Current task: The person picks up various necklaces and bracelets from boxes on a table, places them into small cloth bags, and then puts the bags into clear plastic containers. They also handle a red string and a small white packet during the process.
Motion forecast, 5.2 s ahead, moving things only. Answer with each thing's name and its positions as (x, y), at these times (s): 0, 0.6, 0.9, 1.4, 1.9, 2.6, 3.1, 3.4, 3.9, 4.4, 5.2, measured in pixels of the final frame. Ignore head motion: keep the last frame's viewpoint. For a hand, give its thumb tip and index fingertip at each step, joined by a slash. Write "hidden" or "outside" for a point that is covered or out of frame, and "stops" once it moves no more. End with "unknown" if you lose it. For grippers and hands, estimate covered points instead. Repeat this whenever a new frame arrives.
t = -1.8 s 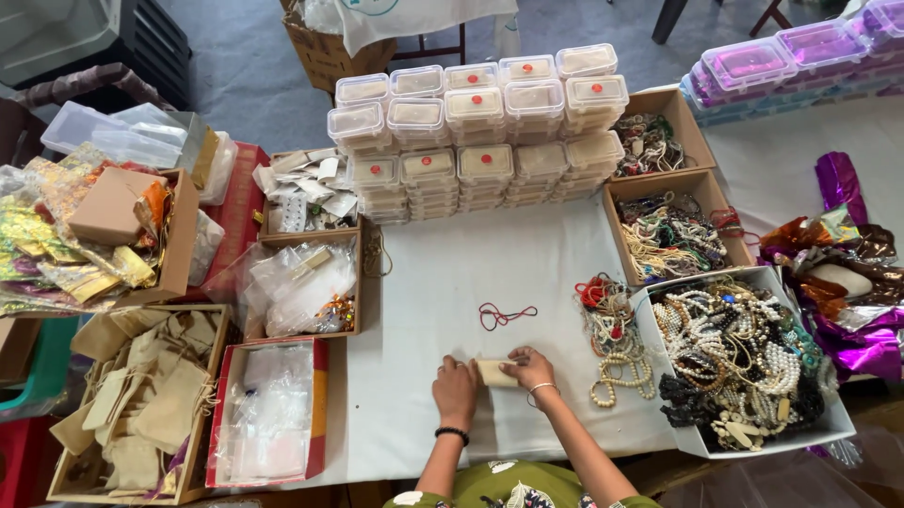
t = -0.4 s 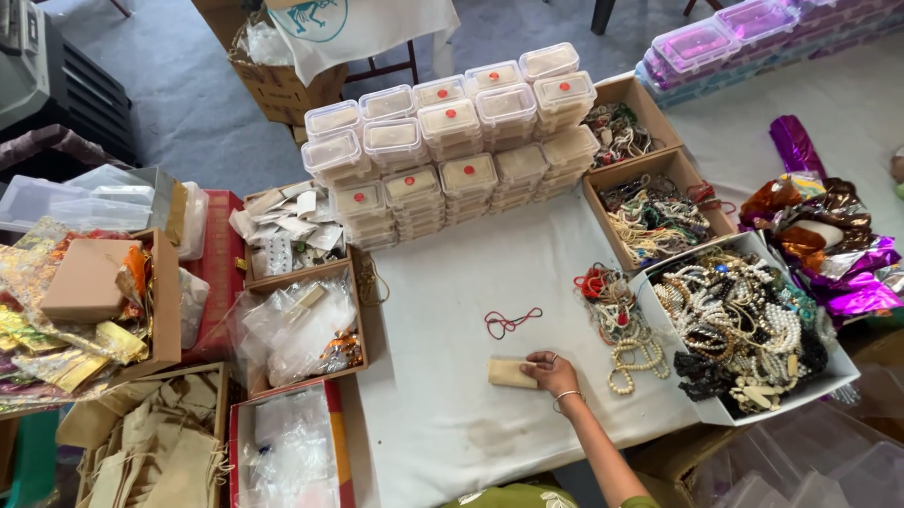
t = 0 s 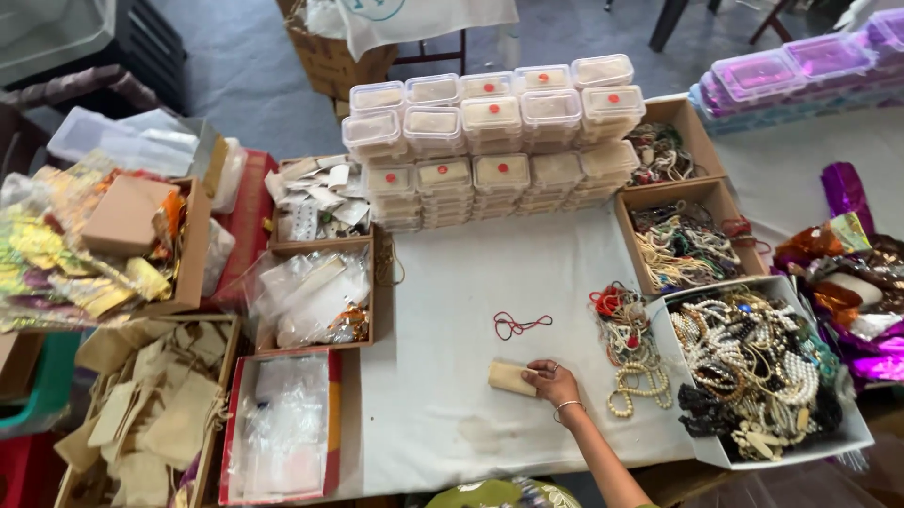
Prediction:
beige cloth pouch: (513, 378) (522, 336) (507, 351) (510, 353) (511, 361) (505, 363) (554, 244) (543, 165) (549, 164) hidden hidden
clear plastic container with red sticker: hidden (489, 363) (509, 367) (512, 361) (514, 358) (507, 360) (556, 241) (545, 162) (554, 160) stops
red bead string: (518, 326) (518, 326) (518, 326) (518, 326) (518, 326) (518, 326) (518, 326) (518, 326) (520, 324) (504, 312) (525, 331)
left hand: (286, 471)/(284, 464) (489, 393)/(484, 389) (527, 405)/(520, 396) (480, 390)/(496, 354) (491, 359)/(484, 343) (478, 357)/(483, 346) (495, 345)/(492, 319) (500, 340)/(494, 333) (500, 323)/(498, 320) (484, 293)/(491, 303) (495, 311)/(525, 315)
right hand: (523, 373)/(529, 367) (539, 333)/(542, 329) (518, 344)/(528, 341) (520, 350)/(523, 348) (528, 357)/(526, 331) (524, 354)/(515, 342) (559, 268)/(560, 264) (546, 195)/(544, 192) (509, 282)/(500, 261) (515, 309)/(507, 307) (528, 319)/(523, 314)

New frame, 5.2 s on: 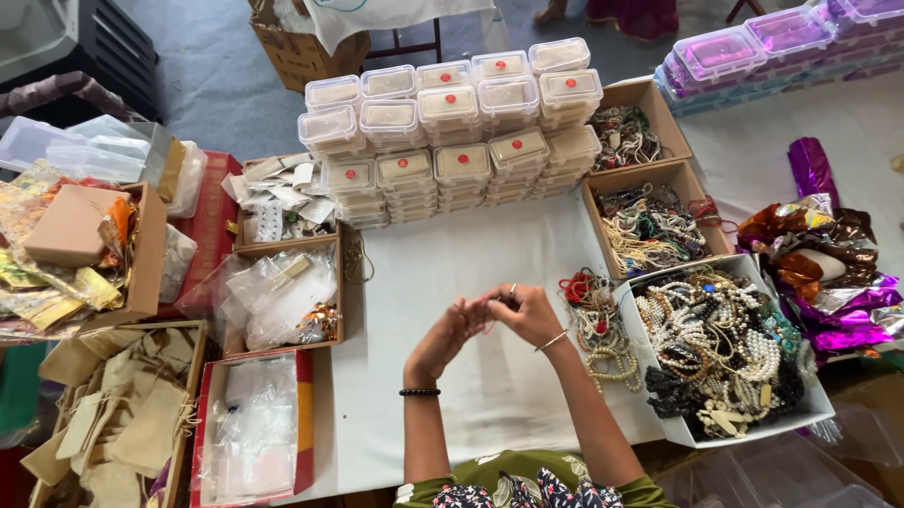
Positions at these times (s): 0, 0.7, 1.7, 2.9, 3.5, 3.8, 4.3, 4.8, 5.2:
red bead string: (483, 315) (493, 319) (495, 294) (473, 310) (446, 320) (436, 316) (447, 334) (463, 328) (479, 349)
beige cloth pouch: (147, 429) (147, 429) (147, 429) (147, 429) (147, 429) (147, 429) (166, 389) (332, 358) (430, 357)
left hand: (457, 297)/(488, 300) (477, 312)/(491, 318) (482, 294)/(491, 294) (486, 312)/(482, 307) (461, 314)/(452, 311) (393, 328)/(377, 322) (155, 406)/(132, 388) (353, 412)/(358, 381) (481, 388)/(469, 370)
right hand: (492, 303)/(488, 299) (495, 304)/(489, 296) (509, 287)/(516, 286) (492, 315)/(487, 296) (477, 308)/(471, 299) (460, 307)/(457, 298) (467, 328)/(463, 322) (477, 324)/(474, 319) (489, 346)/(488, 338)

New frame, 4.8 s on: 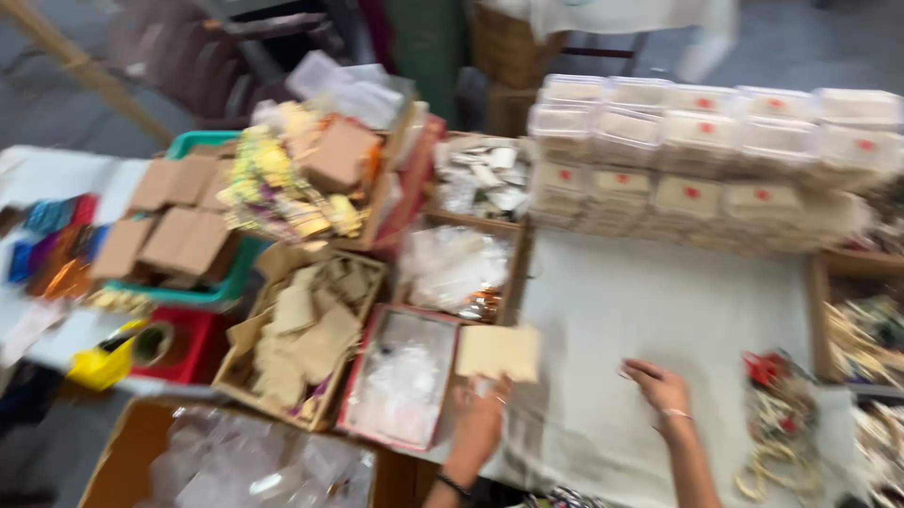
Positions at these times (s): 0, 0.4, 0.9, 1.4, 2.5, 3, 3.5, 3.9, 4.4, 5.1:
red bead string: (627, 371) (637, 400) (606, 411) hidden hidden hidden hidden hidden hidden hidden
beige cloth pouch: (499, 353) (584, 387) (602, 391) (662, 419) (660, 385) (660, 384) (645, 376) (654, 393) (656, 386) (665, 383)
left hand: (489, 408)/(501, 380) (614, 436)/(606, 411) (597, 401)/(598, 399) (621, 402)/(615, 397) (598, 422)/(601, 400) (605, 391)/(604, 390) (606, 384)/(608, 382) (614, 404)/(603, 383) (613, 400)/(600, 392) (587, 392)/(590, 383)
right hand: (631, 369)/(627, 363) (641, 398)/(640, 389) (612, 404)/(606, 395) (645, 413)/(632, 396) (697, 419)/(681, 401) (678, 397)/(676, 393) (654, 396)/(653, 391) (653, 423)/(658, 405) (621, 427)/(626, 392) (651, 423)/(669, 394)

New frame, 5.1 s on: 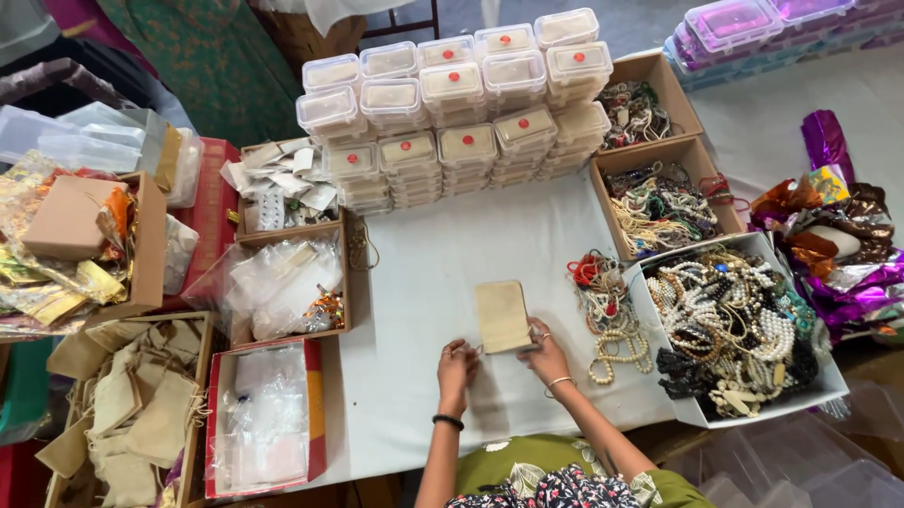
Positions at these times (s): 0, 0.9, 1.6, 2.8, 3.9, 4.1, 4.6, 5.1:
beige cloth pouch: (503, 316) (499, 312) (499, 314) (496, 314) (516, 312) (523, 318) (525, 306) (541, 307)
left hand: (462, 350)/(464, 340) (490, 325)/(487, 315) (496, 343)/(489, 324) (478, 314)/(475, 321) (473, 355)/(461, 329) (432, 411)/(423, 383) (364, 466)/(341, 454) outside
right hand: (521, 353)/(528, 322) (517, 321)/(522, 306) (517, 326)/(520, 317) (506, 300)/(514, 296) (527, 314)/(529, 311) (535, 315)/(539, 312) (538, 304)/(543, 297) (550, 302)/(560, 298)

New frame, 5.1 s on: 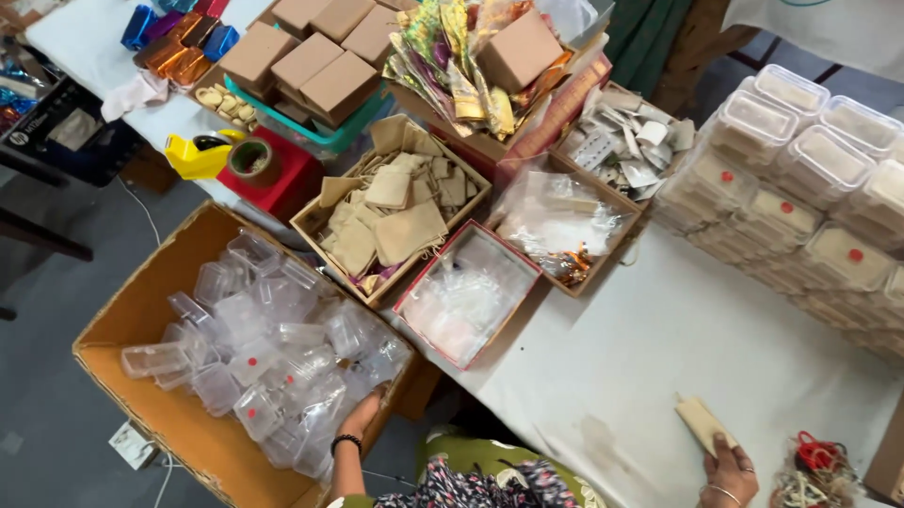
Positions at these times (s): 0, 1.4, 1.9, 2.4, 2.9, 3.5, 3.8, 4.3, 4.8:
beige cloth pouch: (705, 426) (687, 442) (686, 438) (684, 430) (655, 434) (640, 450) (638, 443) (636, 436) (641, 394)
clear plastic container with red sticker: hidden hidden hidden hidden (733, 420) (765, 410) (735, 392) (671, 391) (661, 378)
right hand: (722, 434)/(730, 439) (701, 453)/(710, 461) (701, 451)/(708, 459) (697, 445)/(697, 451) (677, 450)/(675, 448) (650, 450)/(653, 442) (656, 456)/(658, 450) (658, 449)/(661, 444) (656, 396)/(664, 395)

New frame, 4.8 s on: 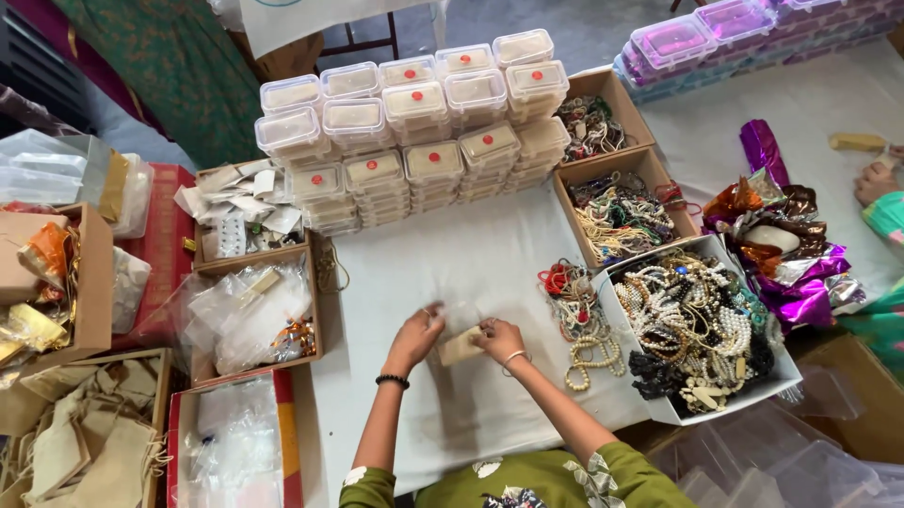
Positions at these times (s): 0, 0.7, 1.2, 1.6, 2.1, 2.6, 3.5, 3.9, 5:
beige cloth pouch: (463, 346) (452, 339) (457, 337) (457, 337) (457, 332) (454, 345) (452, 343) (520, 277) (543, 153)
clear plastic container with red sticker: (459, 323) (455, 332) (457, 333) (457, 334) (457, 332) (454, 345) (452, 342) (520, 277) (543, 153)
left hand: (441, 316)/(438, 303) (477, 378)/(465, 349) (478, 375)/(462, 343) (474, 371)/(460, 342) (466, 382)/(458, 353) (456, 367)/(443, 343) (448, 365)/(446, 340) (460, 366)/(447, 343) (450, 381)/(440, 362)
right hand: (470, 337)/(476, 328) (464, 331)/(474, 327) (473, 343)/(477, 331) (482, 363)/(474, 333) (499, 360)/(475, 329) (477, 352)/(470, 336) (473, 355)/(468, 343) (541, 276)/(535, 265) (589, 240)/(591, 223)

